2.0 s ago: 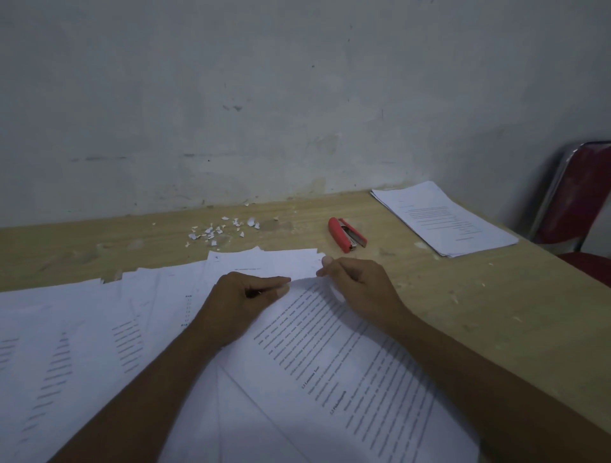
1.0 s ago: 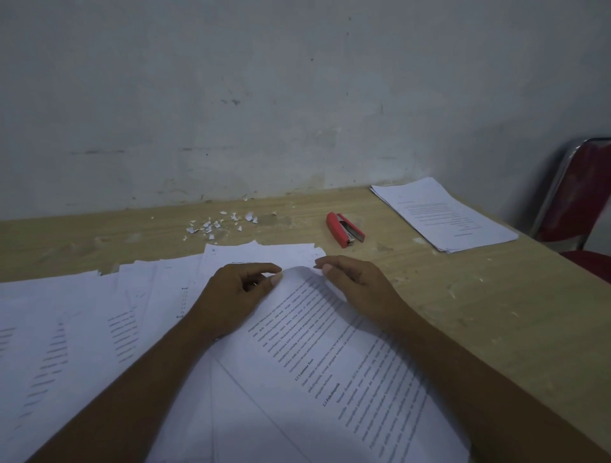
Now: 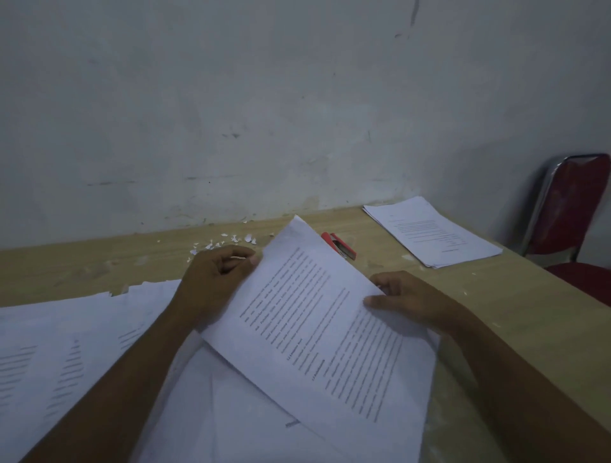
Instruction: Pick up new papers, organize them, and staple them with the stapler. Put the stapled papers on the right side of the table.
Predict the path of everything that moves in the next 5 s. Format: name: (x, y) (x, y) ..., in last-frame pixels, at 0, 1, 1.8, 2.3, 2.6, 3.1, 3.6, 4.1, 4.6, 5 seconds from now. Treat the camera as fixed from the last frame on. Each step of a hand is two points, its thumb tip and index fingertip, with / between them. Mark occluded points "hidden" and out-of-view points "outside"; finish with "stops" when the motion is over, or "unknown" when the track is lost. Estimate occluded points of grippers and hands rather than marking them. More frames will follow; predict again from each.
paper set with full-page text: (323, 334) (442, 220) (427, 233) stops
paper set with signed title page: (282, 425) (282, 425) (282, 425) (282, 425) (282, 425) (296, 353) (286, 342) (267, 263) (255, 253) (277, 282)
left hand: (258, 256)/(260, 260) (414, 230)/(415, 234) (409, 237)/(395, 233) (403, 235)/(396, 243) (345, 258)/(344, 262) (248, 303)/(238, 278) (242, 284)/(203, 257) (200, 192)/(218, 195) (200, 224)/(209, 218) (202, 214)/(201, 201)
right hand: (365, 298)/(358, 296) (487, 219)/(484, 208) (459, 226)/(454, 230) (437, 231)/(440, 228) (379, 257)/(381, 253) (303, 289)/(322, 269) (313, 267)/(312, 251) (330, 181)/(323, 169) (320, 229)/(312, 216) (330, 228)/(322, 208)

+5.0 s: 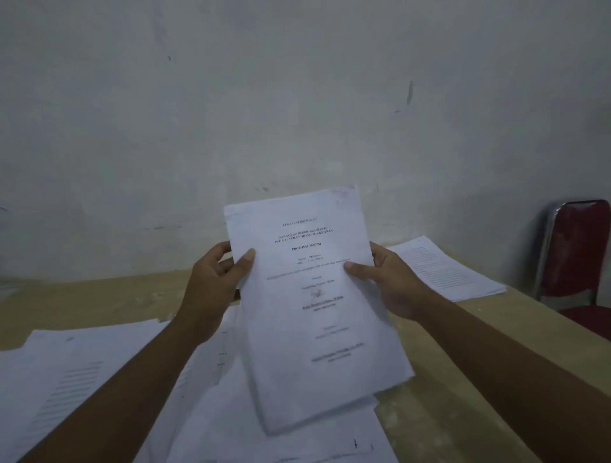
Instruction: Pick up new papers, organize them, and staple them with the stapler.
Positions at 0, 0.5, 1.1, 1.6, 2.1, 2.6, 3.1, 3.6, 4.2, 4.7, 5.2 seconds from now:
red stapler: (353, 283) (353, 283) (344, 280) (344, 278) (324, 285) (307, 300) (301, 298) (327, 282) (352, 289) (361, 295) (361, 295)
paper set with signed title page: (313, 298) (337, 386) (355, 415) (355, 422) (356, 420) (361, 419) (360, 416) (364, 408) (358, 414) (355, 416) (353, 419)
left hand: (250, 252)/(249, 242) (275, 307)/(274, 308) (292, 319)/(287, 321) (290, 321)/(289, 320) (292, 320)/(293, 319) (291, 327)/(298, 318) (293, 328)/(299, 319) (292, 326)/(294, 321) (290, 324)/(294, 321) (291, 326)/(295, 323) (292, 330)/(298, 328)
right hand: (347, 264)/(340, 249) (340, 337)/(328, 326) (343, 273)/(351, 280) (337, 275)/(353, 278) (332, 268)/(321, 282) (308, 265)/(300, 297) (306, 267)/(298, 301) (334, 262)/(318, 277) (343, 289)/(354, 282) (330, 296)/(326, 307) (322, 330)/(323, 332)

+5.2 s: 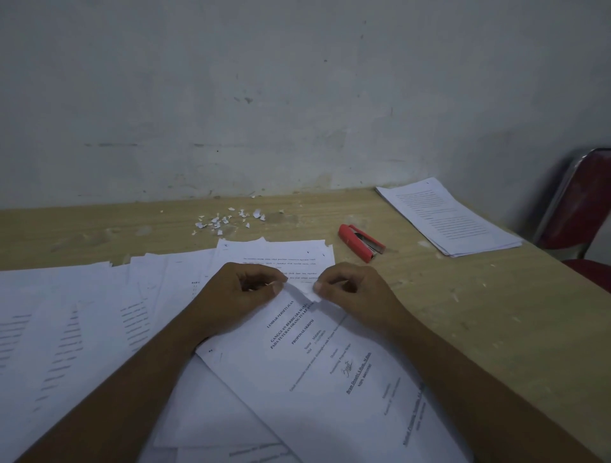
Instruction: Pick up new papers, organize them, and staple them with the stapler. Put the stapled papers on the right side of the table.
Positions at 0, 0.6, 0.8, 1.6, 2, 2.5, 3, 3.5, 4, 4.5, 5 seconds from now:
paper set with signed title page: (339, 366) (339, 365) (339, 362) (364, 271) (450, 198) (452, 201) (438, 219) (441, 217) (447, 216) stops
paper set with half-page text: hidden hidden hidden (272, 278) (272, 278) (272, 278) (272, 278) (272, 278) (272, 278) (274, 333) (269, 331)
left hand: (279, 285)/(286, 282) (277, 279)/(280, 275) (270, 281)/(282, 282) (309, 200)/(295, 188) (415, 219)/(410, 226) (440, 226)/(431, 231) (442, 235)/(424, 226) (446, 228)/(425, 219) (419, 234)/(413, 243) (245, 284)/(221, 258) (231, 285)/(203, 264)
right hand: (315, 286)/(316, 288) (322, 272)/(319, 276) (328, 275)/(334, 275) (438, 282)/(424, 266) (502, 233)/(493, 224) (503, 217)/(500, 212) (481, 226)/(487, 221) (487, 220)/(493, 222) (436, 227)/(438, 221) (328, 275)/(338, 270) (312, 277)/(315, 272)

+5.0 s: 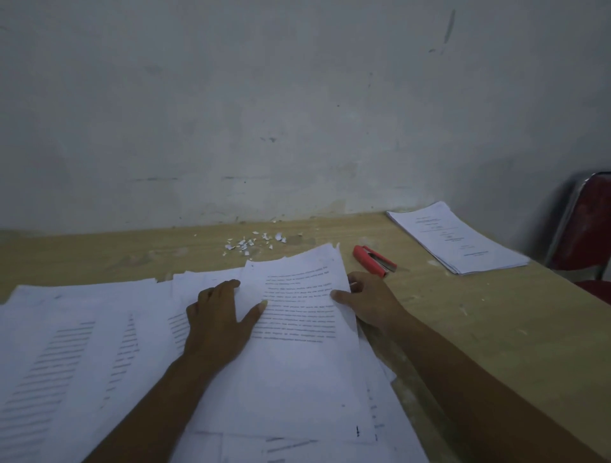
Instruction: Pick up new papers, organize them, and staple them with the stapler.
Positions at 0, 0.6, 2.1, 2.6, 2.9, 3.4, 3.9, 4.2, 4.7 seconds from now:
red stapler: (373, 261) (373, 261) (373, 261) (364, 255) (364, 255) (361, 245) (319, 253) (310, 262) (302, 258)
paper set with half-page text: (291, 344) (297, 288) (345, 361) (354, 375) (358, 380) stops
left hand: (262, 298)/(236, 280) (239, 251)/(242, 251) (273, 272)/(275, 275) (302, 291)/(302, 292) (302, 294)/(301, 294) stops
right hand: (331, 291)/(334, 287) (346, 240)/(339, 232) (368, 305)/(352, 293) (365, 256)/(370, 265) (354, 250)/(373, 244) (357, 238)/(365, 250) (322, 226)/(310, 250) (313, 235)/(305, 267) (304, 233)/(299, 269)

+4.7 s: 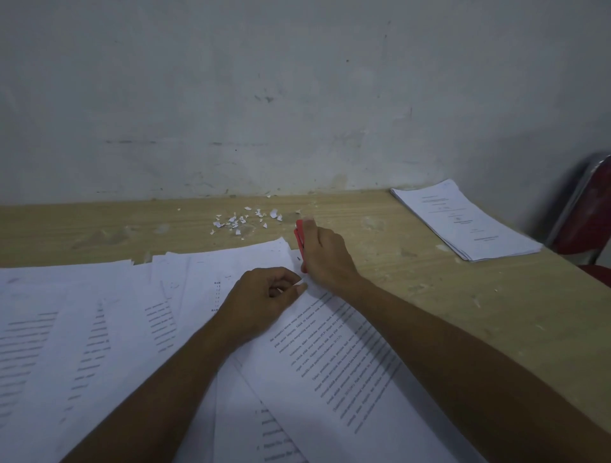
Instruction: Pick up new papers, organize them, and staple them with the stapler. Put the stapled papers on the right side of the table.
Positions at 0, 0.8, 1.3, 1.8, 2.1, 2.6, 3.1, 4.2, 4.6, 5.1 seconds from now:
red stapler: (302, 241) (349, 215) (364, 237) (371, 240) stops
paper set with half-page text: (359, 373) (361, 373) (361, 371) (359, 373) (358, 375) (357, 374) (356, 370) (467, 215) (478, 219) (458, 222)
left hand: (303, 286)/(304, 284) (301, 286)/(300, 286) (303, 286)/(301, 281) (305, 288)/(308, 284) (316, 289)/(315, 290) (312, 294)/(313, 292) (300, 275)/(304, 279) (444, 215)/(439, 212) (461, 229)/(441, 213) (448, 228)/(437, 222)
right hand: (306, 213)/(299, 253) (350, 215)/(353, 235) (353, 239)/(373, 228) (349, 256)/(338, 257) (337, 283)/(338, 293) (336, 304)/(335, 294) (351, 294)/(346, 273) (521, 243)/(514, 233) (532, 236)/(527, 222) (503, 230)/(505, 222)

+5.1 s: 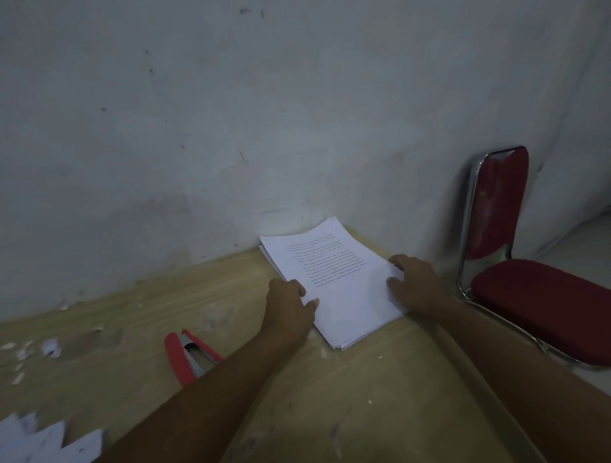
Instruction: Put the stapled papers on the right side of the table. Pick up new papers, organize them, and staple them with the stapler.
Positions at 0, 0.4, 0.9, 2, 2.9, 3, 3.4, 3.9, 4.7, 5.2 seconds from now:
red stapler: (190, 358) (190, 358) (190, 358) (190, 358) (190, 358) (190, 358) (190, 358) (190, 358) (176, 349) (25, 414)
paper set with heading and paragraphs: (67, 449) (67, 449) (67, 449) outside (30, 394) (32, 389) (125, 440) outside outside outside
left hand: (316, 297)/(304, 290) (314, 289)/(294, 282) (144, 377)/(144, 369) outside unknown
right hand: (387, 278)/(391, 264) (384, 276)/(390, 267) (248, 358)/(256, 345) outside outside outside outside outside (150, 353)/(198, 334) (31, 363)/outside

